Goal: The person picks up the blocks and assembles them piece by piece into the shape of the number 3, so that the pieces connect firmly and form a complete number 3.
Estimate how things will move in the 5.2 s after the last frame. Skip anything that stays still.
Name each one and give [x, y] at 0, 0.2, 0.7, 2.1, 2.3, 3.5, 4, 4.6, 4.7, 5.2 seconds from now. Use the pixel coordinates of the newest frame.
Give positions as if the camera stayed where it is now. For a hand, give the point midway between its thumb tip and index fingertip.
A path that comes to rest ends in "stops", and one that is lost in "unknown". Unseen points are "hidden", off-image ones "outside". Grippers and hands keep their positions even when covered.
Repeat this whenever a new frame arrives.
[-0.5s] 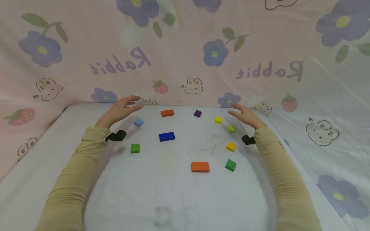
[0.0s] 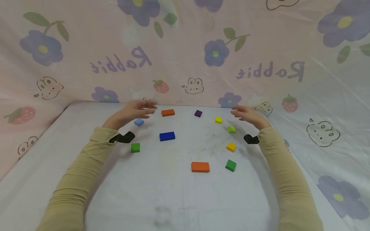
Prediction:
dark blue rectangular block: [167, 136] [167, 136] [167, 136] [167, 136] [167, 136] [166, 135] [167, 130] [169, 126] [169, 125] [170, 123]
lime green square block: [231, 130] [231, 130] [231, 130] [231, 129] [231, 129] [230, 128] [223, 122] [211, 120] [209, 120] [202, 119]
left hand: [156, 108] [160, 114] [163, 126] [166, 136] [166, 137] [166, 136] [166, 131] [167, 127] [168, 126] [169, 124]
right hand: [234, 111] [235, 113] [235, 119] [232, 128] [232, 129] [231, 128] [225, 123] [213, 121] [210, 121] [203, 121]

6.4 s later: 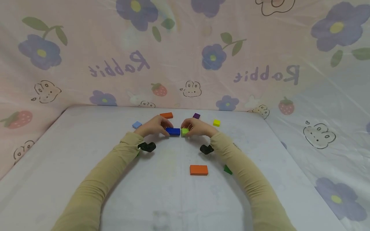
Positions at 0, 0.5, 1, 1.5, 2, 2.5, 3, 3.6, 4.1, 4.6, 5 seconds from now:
right hand: [185, 133] [184, 134] [184, 136] [184, 136] [184, 136] [184, 135] [190, 126] [207, 112] [217, 112] [220, 117] [219, 121]

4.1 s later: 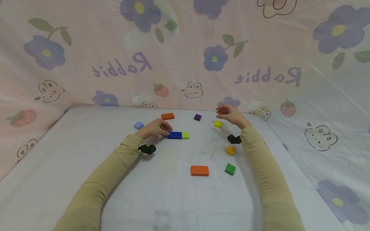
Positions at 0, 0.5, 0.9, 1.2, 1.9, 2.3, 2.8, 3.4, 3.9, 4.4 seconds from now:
bright yellow square block: [218, 124] [218, 124] [218, 124] [217, 124] [218, 124] [218, 124] [218, 123] [210, 122] [201, 124] [196, 125]
right hand: [219, 113] [222, 118] [221, 122] [221, 123] [220, 124] [221, 124] [221, 124] [213, 123] [204, 124] [198, 126]

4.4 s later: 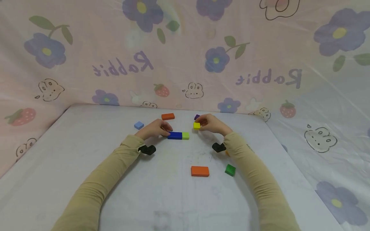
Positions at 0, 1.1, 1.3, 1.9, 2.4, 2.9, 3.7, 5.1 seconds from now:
bright yellow square block: [197, 126] [190, 128] [190, 128] stops
right hand: [199, 126] [192, 128] [192, 129] [190, 130] [190, 130] [190, 130] [194, 127] [223, 132]

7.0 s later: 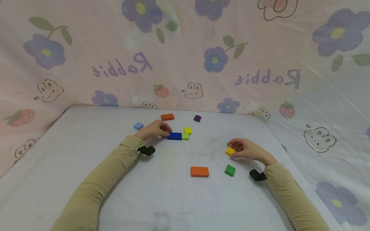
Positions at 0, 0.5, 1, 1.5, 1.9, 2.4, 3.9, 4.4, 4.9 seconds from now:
golden yellow square block: [230, 151] [231, 151] [231, 151] [230, 148] [221, 144] [209, 142] [191, 145] stops
right hand: [231, 152] [232, 152] [233, 153] [231, 150] [222, 145] [210, 143] [192, 145] stops

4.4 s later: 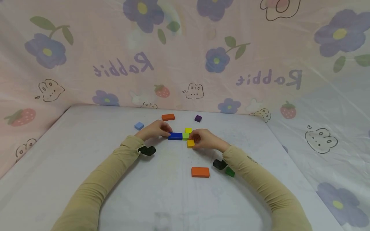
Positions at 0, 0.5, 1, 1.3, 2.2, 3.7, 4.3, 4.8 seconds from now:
right hand: [192, 145] [191, 144] [191, 143] [191, 143] [191, 143] [205, 136] [224, 145] [234, 158]

